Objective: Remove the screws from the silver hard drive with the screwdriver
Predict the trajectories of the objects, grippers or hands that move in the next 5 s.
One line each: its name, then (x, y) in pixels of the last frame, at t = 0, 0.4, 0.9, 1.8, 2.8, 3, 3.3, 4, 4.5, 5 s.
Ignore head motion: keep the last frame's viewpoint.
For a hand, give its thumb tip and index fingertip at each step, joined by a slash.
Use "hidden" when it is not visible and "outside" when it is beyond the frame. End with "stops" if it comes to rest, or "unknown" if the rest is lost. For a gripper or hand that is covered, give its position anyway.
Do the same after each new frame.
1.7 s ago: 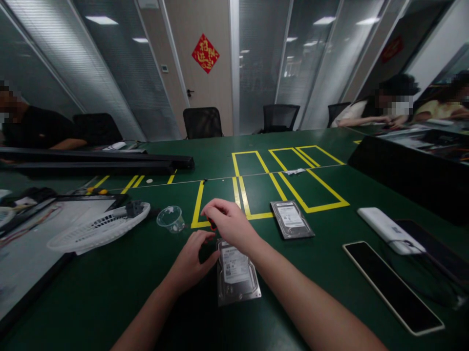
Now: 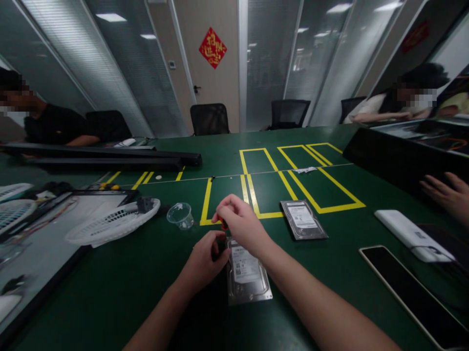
right hand: (216, 209)/(218, 212) (215, 207)/(217, 211) (214, 208)/(215, 212) (213, 210)/(211, 218) (213, 212)/(214, 220) (212, 212)/(213, 216) (212, 212)/(213, 218) (212, 213)/(209, 220) (211, 214)/(212, 219) (210, 213)/(213, 215)

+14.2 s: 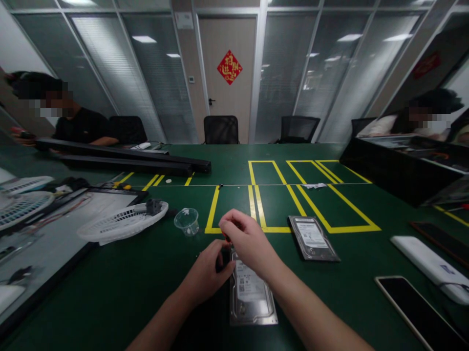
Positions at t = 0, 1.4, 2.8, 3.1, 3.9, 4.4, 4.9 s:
right hand: (221, 223)/(222, 231) (225, 220)/(226, 225) (224, 220)/(223, 224) (225, 220)/(222, 228) (224, 218)/(227, 224) stops

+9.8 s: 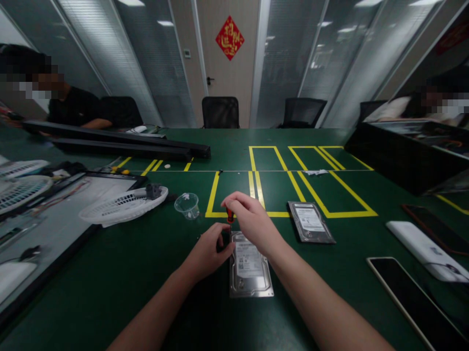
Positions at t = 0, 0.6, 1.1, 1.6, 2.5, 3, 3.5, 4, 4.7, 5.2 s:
red and black screwdriver: (230, 216) (232, 217) (230, 217) (231, 218) (232, 218) (234, 219) (233, 221) (229, 217) (228, 214) (242, 201)
left hand: (231, 244)/(232, 233) (232, 244)/(232, 233) (232, 244)/(232, 233) (232, 243)/(232, 233) (232, 243)/(231, 232) (232, 243)/(230, 233) (231, 243)/(230, 234) (231, 244)/(232, 233) (231, 244)/(233, 232) (209, 221)/(207, 219)
right hand: (227, 201)/(223, 209) (229, 201)/(226, 209) (227, 202)/(224, 209) (228, 202)/(225, 209) (228, 201)/(227, 206) (229, 201)/(227, 206) (225, 202)/(224, 208) (223, 198)/(221, 205) (224, 197)/(222, 204) (246, 179)/(239, 187)

